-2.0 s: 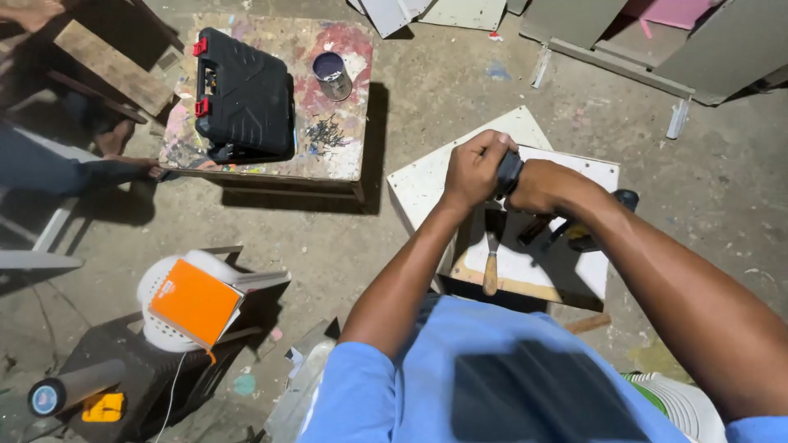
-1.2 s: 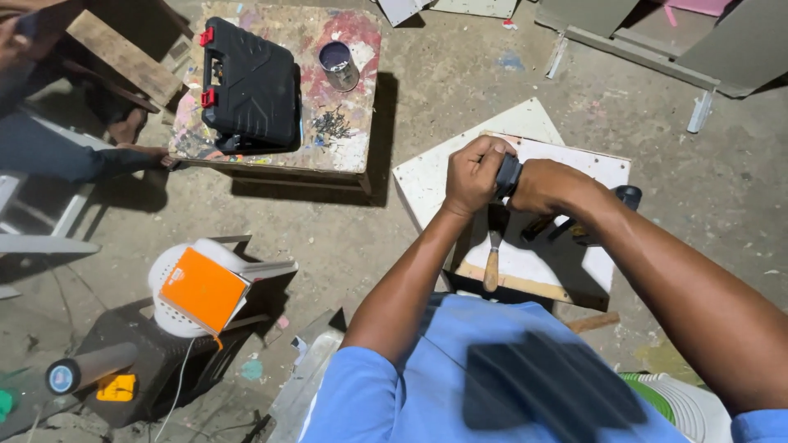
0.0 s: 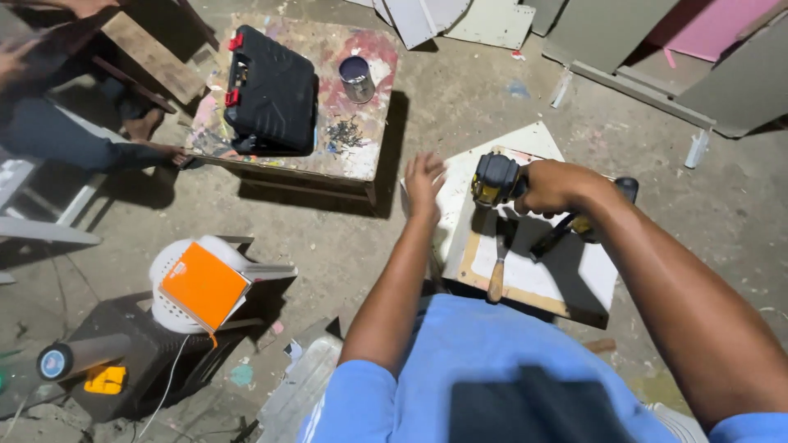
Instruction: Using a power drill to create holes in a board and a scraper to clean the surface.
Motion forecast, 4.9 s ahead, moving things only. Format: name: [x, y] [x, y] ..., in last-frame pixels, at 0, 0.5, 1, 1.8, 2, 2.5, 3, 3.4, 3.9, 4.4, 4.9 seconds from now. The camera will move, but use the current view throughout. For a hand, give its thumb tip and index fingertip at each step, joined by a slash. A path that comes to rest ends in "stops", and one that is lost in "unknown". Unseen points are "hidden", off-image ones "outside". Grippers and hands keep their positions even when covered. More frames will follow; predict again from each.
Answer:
yellow and black cordless drill: [505, 183] [640, 134] [715, 306] [687, 343] [675, 311] [578, 263] [552, 256] [555, 258] [541, 255] [542, 252] [570, 258]
wooden-handled scraper: [501, 258] [501, 258] [501, 258] [501, 258] [503, 242] [426, 242] [444, 273] [449, 253] [454, 233] [441, 247] [435, 269]
yellow and black screwdriver: [554, 235] [554, 235] [554, 235] [477, 230] [508, 256] [388, 227] [420, 247] [454, 209] [458, 202] [430, 247] [443, 265]
left hand: [423, 155]/[432, 152] [481, 201]/[468, 219] [482, 188]/[477, 187] [515, 242]/[489, 235] [512, 271]/[502, 249] [425, 248]/[420, 241] [456, 264]/[457, 253] [479, 214]/[455, 230] [480, 214]/[462, 215] [453, 254]/[444, 263] [460, 271]/[450, 277]
right hand: [521, 208]/[524, 203] [625, 176]/[632, 151] [679, 309]/[686, 310] [657, 339]/[660, 343] [645, 312]/[648, 318] [579, 285]/[591, 243] [551, 280]/[564, 240] [573, 284]/[589, 255] [554, 279]/[561, 245] [550, 268]/[553, 261] [562, 275]/[579, 276]

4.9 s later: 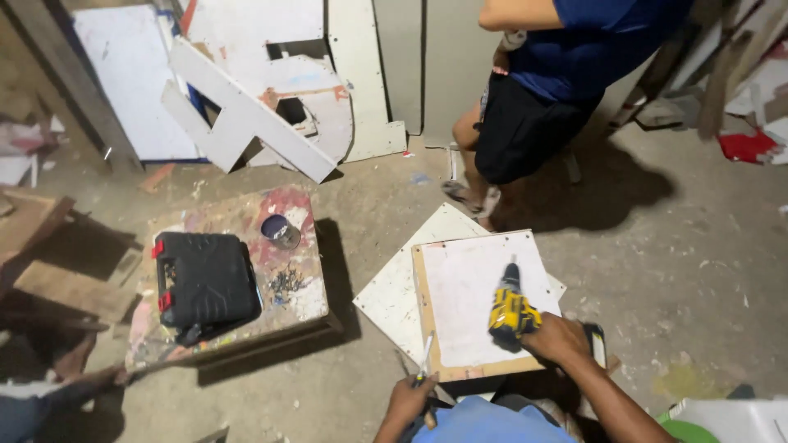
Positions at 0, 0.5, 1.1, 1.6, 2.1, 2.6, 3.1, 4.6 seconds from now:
yellow and black cordless drill: [520, 320] [590, 271] [565, 246] [587, 274] [585, 380] [606, 419] [631, 355] [574, 265]
wooden-handled scraper: [415, 384] [406, 316] [413, 280] [397, 251] [399, 315] [404, 319] [402, 267] [416, 275]
yellow and black screwdriver: [422, 373] [379, 300] [429, 278] [409, 256] [396, 300] [414, 317] [409, 270] [416, 263]
white wooden box: [484, 305] [492, 300] [496, 306] [489, 267] [499, 287] [497, 317] [491, 315] [485, 313]
left hand: [436, 376]/[432, 384] [409, 296]/[409, 300] [425, 290]/[421, 293] [414, 270]/[411, 255] [415, 306]/[414, 310] [428, 329]/[415, 328] [425, 260]/[416, 278] [418, 278]/[418, 281]
right hand: [520, 339]/[536, 331] [571, 293]/[570, 294] [549, 266]/[551, 267] [558, 293]/[553, 274] [533, 393]/[527, 368] [564, 422]/[561, 413] [599, 376]/[611, 379] [563, 273]/[558, 277]

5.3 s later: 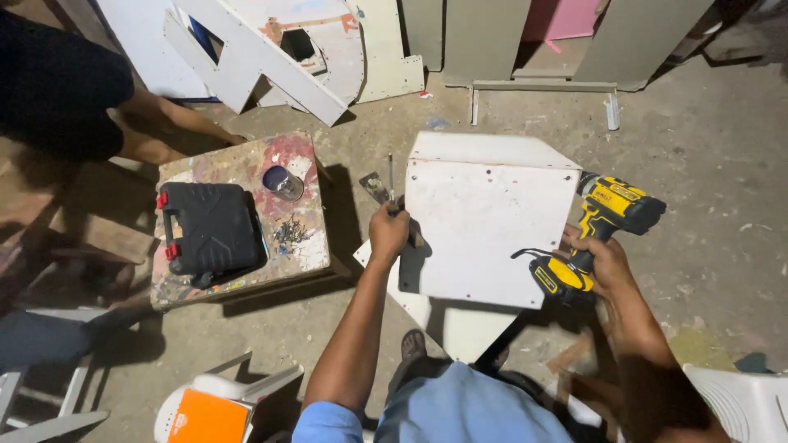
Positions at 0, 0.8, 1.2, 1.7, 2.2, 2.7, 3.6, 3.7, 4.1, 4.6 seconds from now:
yellow and black cordless drill: [603, 218] [576, 327] [588, 345] [610, 373] [499, 291] [495, 279] [492, 279] [492, 279] [495, 279] [627, 388]
wooden-handled scraper: [390, 209] [372, 310] [346, 334] [334, 342] [315, 373] [349, 376] [424, 290] [424, 294] [450, 344] [450, 344]
yellow and black screwdriver: [393, 202] [387, 304] [375, 309] [387, 304] [349, 323] [366, 311] [439, 267] [437, 273] [408, 297] [478, 257]
white wooden box: [488, 224] [479, 264] [486, 268] stops
left hand: [402, 213]/[393, 206] [393, 318]/[397, 308] [395, 313]/[393, 310] [404, 314]/[389, 317] [363, 336]/[363, 326] [385, 317]/[382, 308] [450, 280]/[444, 254] [445, 288]/[444, 262] [414, 301]/[404, 284] [480, 278]/[488, 277]
right hand: [567, 242]/[567, 233] [555, 341]/[547, 331] [566, 362]/[541, 337] [574, 390]/[573, 374] [497, 312]/[520, 300] [496, 305]/[511, 281] [502, 320]/[508, 288] [501, 312]/[504, 274] [501, 296]/[502, 257] [594, 388]/[610, 358]

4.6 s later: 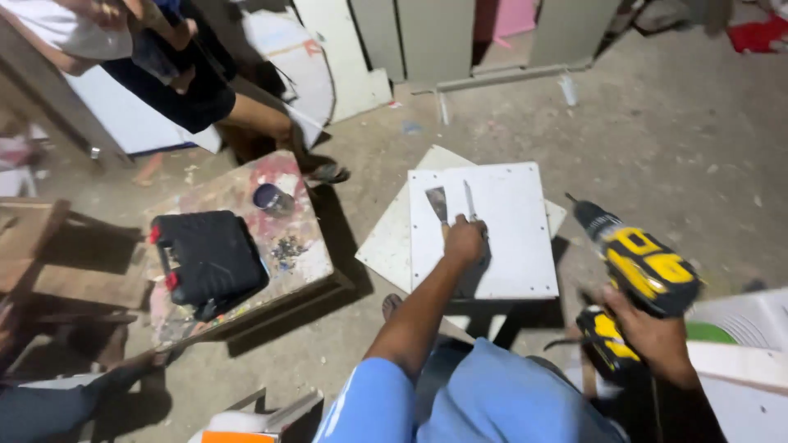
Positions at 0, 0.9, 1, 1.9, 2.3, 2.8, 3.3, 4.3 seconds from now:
yellow and black cordless drill: [634, 277] [643, 347] [636, 343] [647, 318] [640, 315] [640, 285] [623, 283] [626, 275]
yellow and black screwdriver: [473, 217] [491, 224] stops
left hand: [478, 237]/[486, 236] [391, 264]/[384, 259] [412, 276]/[400, 269] [507, 302]/[514, 294] [507, 306]/[527, 279] [506, 302]/[528, 277] [570, 272]/[577, 256] [626, 249]/[631, 243]
right hand: [606, 289]/[613, 258] [615, 353]/[614, 365] [608, 351]/[607, 362] [630, 334]/[631, 332] [627, 334]/[629, 341] [631, 309]/[622, 289] [623, 313]/[612, 291] [613, 306]/[621, 304]

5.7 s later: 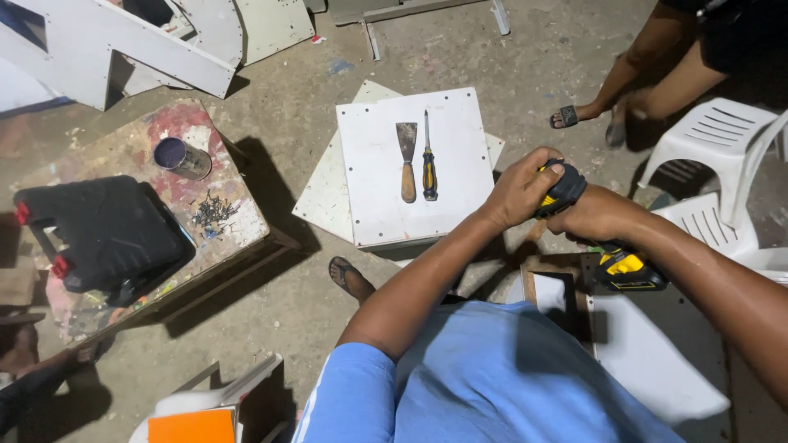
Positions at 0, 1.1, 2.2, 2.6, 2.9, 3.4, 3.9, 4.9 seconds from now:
yellow and black cordless drill: [564, 194] [570, 211] [541, 215] [537, 214] [538, 212] [549, 203] [533, 191] [530, 202]
left hand: [561, 166]/[566, 158] [496, 222]/[498, 217] [419, 198]/[429, 209] [442, 217]/[437, 211] [447, 225]/[439, 210] stops
right hand: [555, 221]/[561, 222] [564, 243]/[568, 233] [545, 245]/[545, 248] [542, 241]/[519, 224] [543, 241]/[529, 235] [556, 232]/[558, 238] [551, 221]/[549, 222] [540, 227]/[530, 208]

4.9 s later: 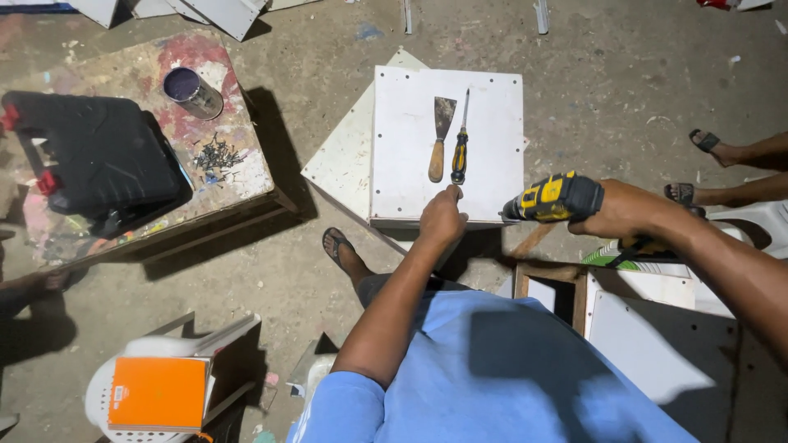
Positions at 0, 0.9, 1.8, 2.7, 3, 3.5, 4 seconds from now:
yellow and black cordless drill: [564, 203] [570, 197] [585, 208] [594, 209] [586, 211] [565, 197] [577, 201]
left hand: [463, 215]/[458, 198] [460, 214]/[458, 198] [459, 214]/[458, 197] [457, 213]/[459, 197] [458, 213]/[459, 195] [461, 213]/[456, 196] [498, 221]/[492, 209]
right hand: [571, 231]/[562, 210] [581, 228]/[587, 227] [584, 241]/[576, 241] [592, 240]/[578, 231] [589, 240]/[572, 233] [563, 225]/[585, 222] [590, 234]/[585, 226]

